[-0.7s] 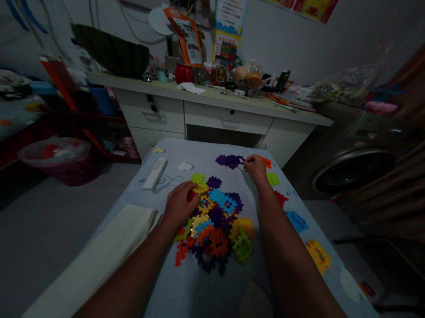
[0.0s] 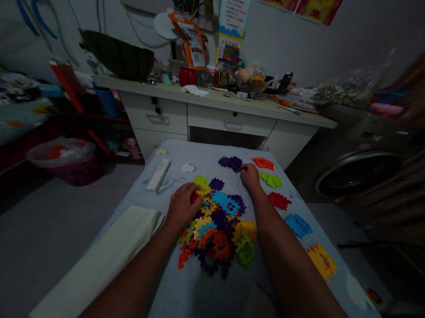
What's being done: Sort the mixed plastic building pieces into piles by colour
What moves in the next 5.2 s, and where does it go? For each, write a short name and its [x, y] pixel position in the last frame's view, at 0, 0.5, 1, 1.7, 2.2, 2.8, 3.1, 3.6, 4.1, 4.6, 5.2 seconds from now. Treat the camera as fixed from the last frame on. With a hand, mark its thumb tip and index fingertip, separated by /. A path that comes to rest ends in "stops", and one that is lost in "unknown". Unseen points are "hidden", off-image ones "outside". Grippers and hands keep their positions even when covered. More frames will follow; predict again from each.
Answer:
purple plastic building piece: [216, 184] [215, 184] [224, 179] [230, 163] [234, 163] [234, 163] [234, 163] hidden hidden hidden hidden
purple plastic building piece: [236, 200] [236, 200] [236, 200] [236, 200] [236, 200] [236, 200] [235, 198] [231, 181] [235, 164] stops
right hand: [244, 171]/[240, 168] [219, 183]/[215, 178] [227, 176]/[226, 174] [235, 169]/[230, 161] [235, 170]/[231, 169] [232, 198]/[232, 195] [232, 193]/[232, 195] [234, 175]/[235, 176] [239, 163]/[238, 161] [238, 171]/[233, 169] [234, 195]/[232, 194]

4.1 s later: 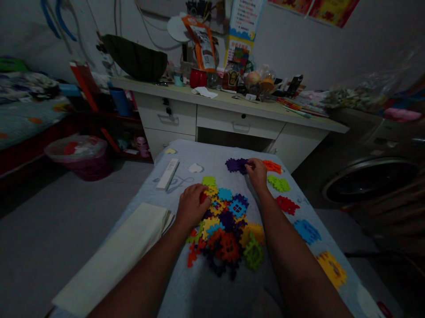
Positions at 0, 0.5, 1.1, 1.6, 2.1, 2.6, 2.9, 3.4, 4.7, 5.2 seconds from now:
purple plastic building piece: [242, 200] [242, 200] [242, 200] [241, 200] [240, 197] [244, 170] [242, 168] [240, 168] hidden hidden
left hand: [207, 197]/[208, 190] [207, 197]/[208, 190] [208, 197]/[208, 190] [207, 197]/[208, 190] [207, 197]/[208, 190] [207, 197]/[208, 190] [207, 197]/[207, 190] [208, 197]/[208, 189] [193, 183]/[199, 183] [185, 180]/[193, 181]
right hand: [247, 165]/[246, 164] [245, 173]/[240, 171] [242, 197]/[240, 196] [241, 200]/[239, 198] [243, 194]/[242, 193] [248, 171]/[249, 170] [247, 172]/[247, 169] unknown

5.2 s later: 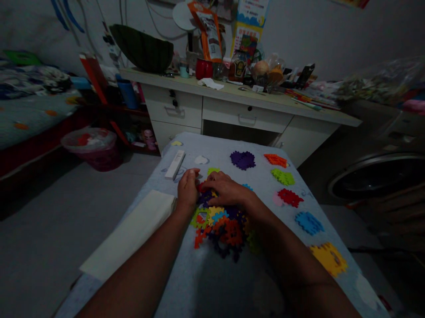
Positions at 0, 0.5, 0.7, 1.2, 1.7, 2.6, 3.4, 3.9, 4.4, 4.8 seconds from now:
purple plastic building piece: hidden [216, 183] [217, 179] [249, 158] [248, 158] [245, 159] hidden hidden hidden hidden
purple plastic building piece: [205, 200] [205, 200] [205, 200] [205, 200] [205, 200] [205, 200] [209, 198] [213, 194] [247, 161] [245, 161]
left hand: [192, 170]/[199, 172] [187, 168]/[195, 171] [191, 169]/[197, 172] [202, 176]/[203, 173] [204, 178]/[204, 174] [200, 180]/[202, 173] [198, 181]/[201, 173] [199, 179]/[201, 173] stops
right hand: [210, 203]/[203, 191] [216, 186]/[209, 186] [218, 181]/[214, 180] [253, 159]/[254, 157] [253, 161]/[251, 155] [225, 187]/[221, 185] [213, 202]/[211, 196] [218, 192]/[217, 189] [250, 161]/[254, 162] [251, 164]/[254, 162]

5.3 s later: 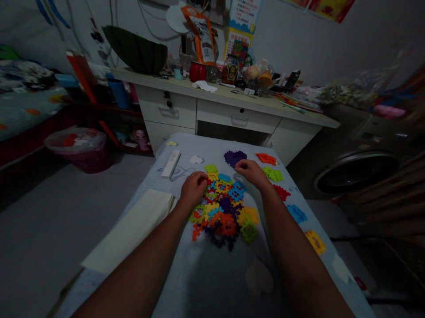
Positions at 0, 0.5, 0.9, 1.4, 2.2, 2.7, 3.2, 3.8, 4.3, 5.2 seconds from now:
small blue building piece: [224, 178] [224, 178] [224, 178] [224, 178] [224, 178] [224, 179] [224, 179] [298, 199] [295, 213] [294, 215]
purple plastic building piece: [226, 203] [226, 203] [228, 193] [238, 160] [237, 158] hidden hidden hidden hidden hidden
left hand: [204, 183]/[207, 179] [206, 184]/[209, 181] [206, 184]/[209, 181] [210, 187]/[211, 178] stops
right hand: [236, 170]/[235, 170] [229, 205]/[225, 199] [230, 193]/[230, 190] [244, 162]/[244, 159] [230, 171]/[228, 169] [226, 180]/[224, 176] [226, 178]/[223, 172] [299, 193]/[301, 191] [295, 208]/[294, 206] [245, 203]/[237, 191]

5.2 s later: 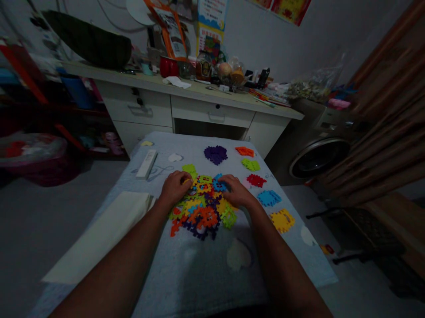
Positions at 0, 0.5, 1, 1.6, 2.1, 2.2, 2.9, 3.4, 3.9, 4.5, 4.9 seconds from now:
blue window building piece: [219, 185] [220, 182] [248, 185] [262, 196] [263, 197] [263, 197] [264, 199] [264, 199] [264, 199] hidden hidden
blue plastic building piece: [219, 178] [219, 178] [219, 178] [219, 178] [219, 178] [219, 178] [224, 179] [230, 178] [252, 176] [258, 193] [255, 194]
right hand: [225, 194]/[217, 183] [226, 185]/[221, 184] [249, 181]/[247, 179] [263, 192]/[263, 194] [252, 185]/[250, 184] [238, 185]/[236, 183] [227, 184]/[224, 180] [235, 177]/[232, 175] [254, 174]/[252, 171] [259, 192]/[256, 191] [245, 188]/[242, 185]

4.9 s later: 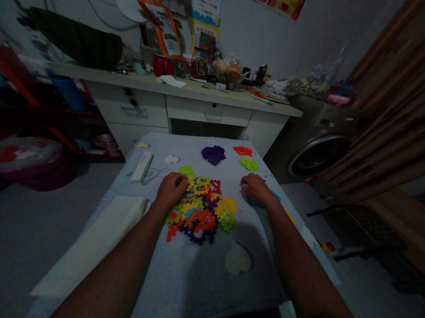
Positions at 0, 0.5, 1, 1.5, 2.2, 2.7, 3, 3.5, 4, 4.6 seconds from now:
lime green building piece: [203, 181] [204, 180] [234, 165] [243, 163] stops
red plastic building piece: [214, 186] [214, 186] [214, 186] [214, 186] [214, 185] [223, 180] [254, 177] stops
left hand: [187, 182]/[186, 180] [183, 179]/[184, 176] [185, 182]/[187, 178] [179, 178]/[181, 172] [180, 178]/[181, 171] [182, 180]/[182, 173] [182, 180]/[183, 174] [182, 181]/[183, 174] [178, 180]/[181, 171] [185, 182]/[189, 179]
right hand: [244, 188]/[241, 186] [205, 186]/[203, 179] [237, 170]/[235, 162] [247, 168]/[243, 162] [217, 187]/[216, 181] [226, 179]/[225, 176] [257, 172]/[255, 170] [254, 180]/[252, 178] [219, 179]/[217, 177] [209, 192]/[202, 188]

